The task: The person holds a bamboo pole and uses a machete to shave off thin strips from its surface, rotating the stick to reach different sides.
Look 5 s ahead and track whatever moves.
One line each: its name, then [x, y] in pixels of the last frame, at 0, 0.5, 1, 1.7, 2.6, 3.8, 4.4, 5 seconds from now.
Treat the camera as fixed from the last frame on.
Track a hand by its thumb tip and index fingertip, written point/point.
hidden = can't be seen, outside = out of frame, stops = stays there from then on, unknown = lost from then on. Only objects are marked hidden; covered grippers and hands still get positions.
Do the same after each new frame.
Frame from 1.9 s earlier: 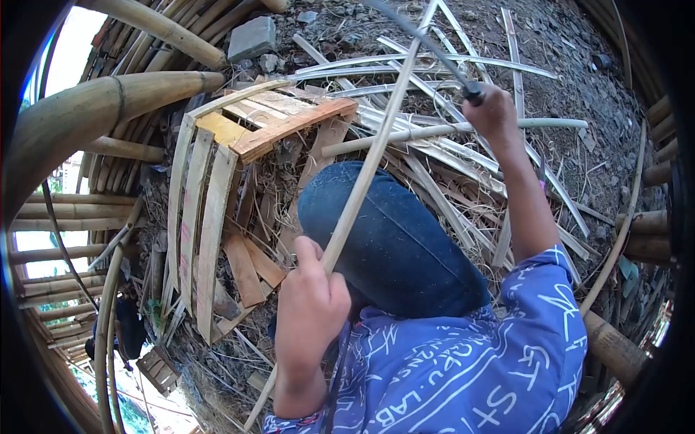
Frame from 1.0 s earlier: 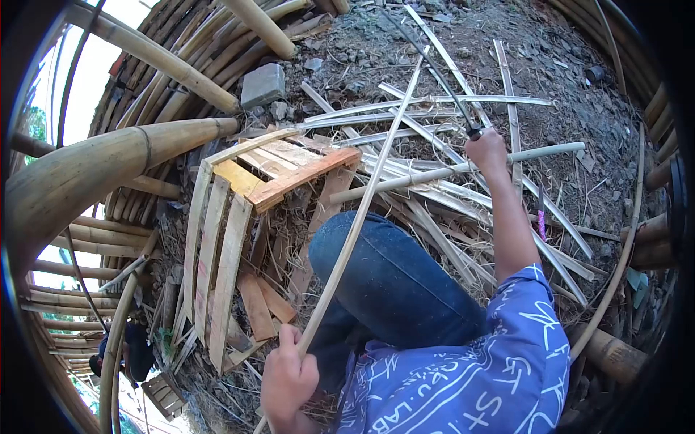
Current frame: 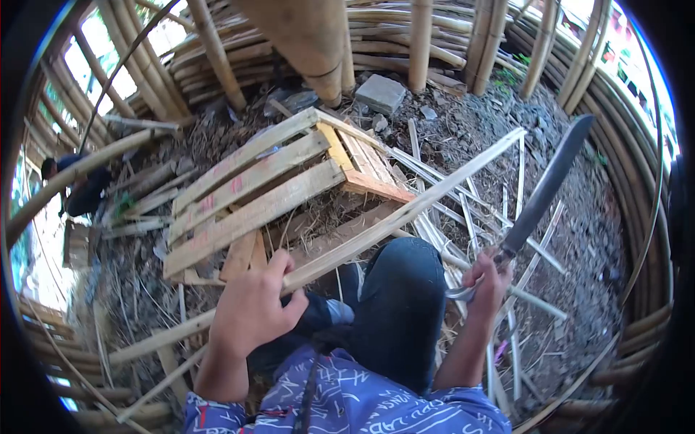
long split bamboo strip: [342, 254] [377, 268] [380, 273] [438, 269] [433, 263] [443, 258] [444, 248] [445, 238]
machete: [539, 203] [504, 222] [519, 250] [525, 248] [397, 198] [436, 244] [438, 215] [468, 204]
left hand: [297, 287]/[285, 268] [361, 283]/[355, 264] [342, 285]/[324, 263] [401, 294]/[370, 285] [414, 285]/[390, 281] [409, 285]/[384, 286] unknown
right hand: [481, 251]/[485, 254] [447, 245]/[450, 250] [460, 249]/[460, 244] [465, 296]/[472, 297] [452, 279]/[457, 280] [477, 282]/[486, 278] [479, 269]/[483, 271] [481, 268]/[485, 271]

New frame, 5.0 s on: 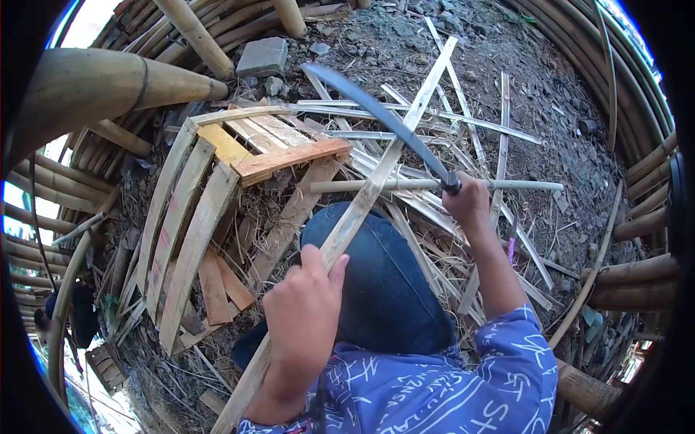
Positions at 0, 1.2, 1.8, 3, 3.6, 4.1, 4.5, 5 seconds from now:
long split bamboo strip: [370, 190] [391, 207] [378, 208] [380, 202] [376, 203] [366, 210] stops
machete: [393, 123] [368, 134] [453, 129] [412, 165] [420, 146] [305, 171] [356, 143] [420, 121]
left hand: [343, 257]/[313, 271] [351, 261]/[325, 275] [341, 269]/[318, 284] [345, 268]/[315, 280] [338, 270]/[310, 279] [334, 274]/[308, 285] [331, 277]/[305, 290] [323, 286]/[294, 298]
right hand: [444, 188]/[450, 189] [435, 215]/[445, 213] [463, 177]/[464, 175] [431, 199]/[434, 196] [434, 198]/[436, 195] [415, 200]/[420, 191] [432, 181]/[438, 180] [458, 166]/[462, 166]

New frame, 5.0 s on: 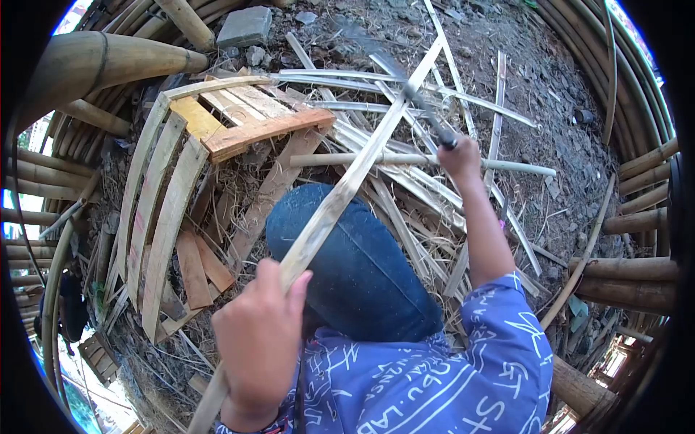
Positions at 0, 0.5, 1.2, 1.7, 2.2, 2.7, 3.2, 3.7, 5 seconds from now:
long split bamboo strip: [343, 193] [336, 207] [359, 205] [358, 205] [349, 216] [347, 213] [340, 214] [357, 221] [351, 228]
machete: [410, 93] [499, 116] [311, 131] [395, 115] [388, 111] [305, 137] [399, 119] [437, 142] [429, 126]
left hand: [298, 279]/[266, 292] [284, 291]/[250, 304] [323, 274]/[289, 286] [319, 277]/[290, 287] [316, 285]/[288, 295] [315, 280]/[285, 288] [307, 288]/[277, 297] [304, 297]/[275, 285] [308, 308]/[280, 319]
right hand: [450, 143]/[454, 143] [467, 176]/[471, 182] [412, 194]/[418, 196] [418, 196]/[422, 195] [434, 181]/[434, 179] [406, 208]/[411, 205] [429, 162]/[435, 164] [446, 189]/[447, 188] [437, 162]/[443, 166]

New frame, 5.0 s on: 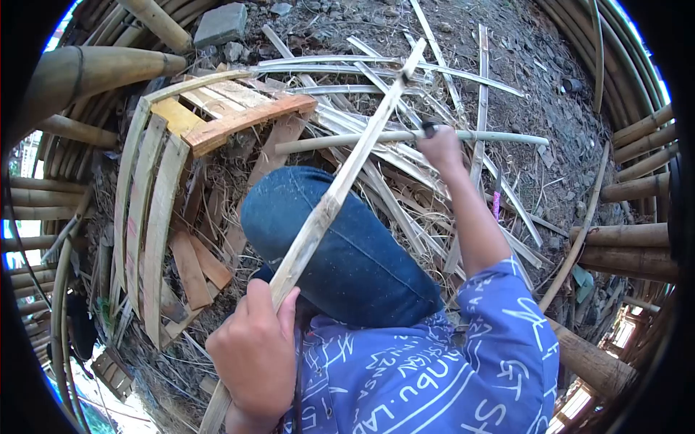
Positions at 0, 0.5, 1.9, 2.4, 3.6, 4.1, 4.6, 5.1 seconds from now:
long split bamboo strip: [330, 204] [342, 196] [330, 192] [344, 189] [332, 196] [321, 197] [304, 231] [300, 243]
machete: [410, 100] [450, 86] [404, 98] [452, 85] [420, 76] [473, 88] [283, 138] [278, 149]
left hand: [293, 292]/[265, 305] [299, 272]/[267, 287] [295, 275]/[266, 287] [304, 264]/[274, 279] [291, 282]/[264, 294] [260, 311]/[233, 316] [239, 351]/[229, 348] [240, 364]/[232, 357]
right hand: [422, 135]/[429, 139] [423, 166]/[427, 172] [416, 129]/[420, 132] [434, 151]/[440, 161] [424, 139]/[428, 144] [437, 152]/[439, 157] [400, 181]/[403, 171] [398, 165]/[403, 157]

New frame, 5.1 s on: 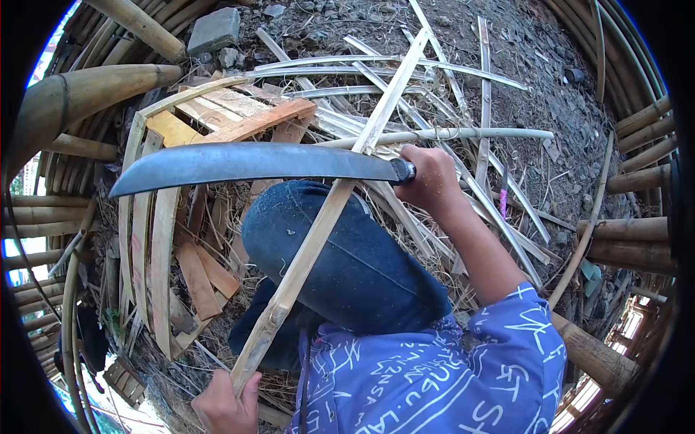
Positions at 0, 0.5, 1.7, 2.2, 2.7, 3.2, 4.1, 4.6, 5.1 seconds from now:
long split bamboo strip: [304, 258] [301, 259] [284, 275] [286, 283] [247, 298] [296, 236] [254, 194] [266, 182] [272, 176]
machete: [277, 162] [320, 121] [247, 164] [386, 94] [444, 79] [484, 132] [455, 98] [456, 95] [457, 89]
left hand: [250, 379]/[242, 373] [252, 386]/[233, 376] [226, 397]/[206, 399] [215, 402]/[199, 415] [228, 363]/[188, 349] [161, 342]/[145, 305] outside outside outside
right hand: [402, 172]/[407, 163] [421, 150]/[426, 146] [379, 198]/[386, 192] [422, 154]/[431, 155] [419, 154]/[420, 153] [428, 113]/[413, 107] [384, 84]/[370, 78] [407, 80]/[391, 75] [410, 77]/[394, 72]

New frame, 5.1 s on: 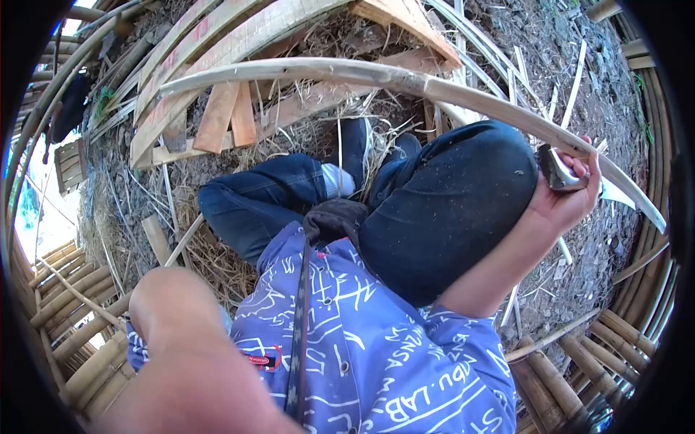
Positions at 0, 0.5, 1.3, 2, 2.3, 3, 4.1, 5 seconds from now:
long split bamboo strip: [424, 86] [430, 85] [438, 83] [444, 89] [504, 139] [624, 170] [647, 185] [520, 30]
machete: [606, 190] [569, 177] [572, 180] [575, 190] [595, 256] [595, 347] [575, 270] [573, 349]
left hand: outside outside outside outside [391, 287]/[427, 281] [540, 293]/[549, 262] [648, 102]/[646, 117] unknown
right hand: [594, 152]/[583, 133] [594, 157]/[581, 134] [595, 165]/[581, 138] [599, 172]/[589, 157] [621, 245]/[619, 225] [614, 349]/[614, 343] [575, 269]/[575, 267] [569, 311]/[569, 313]

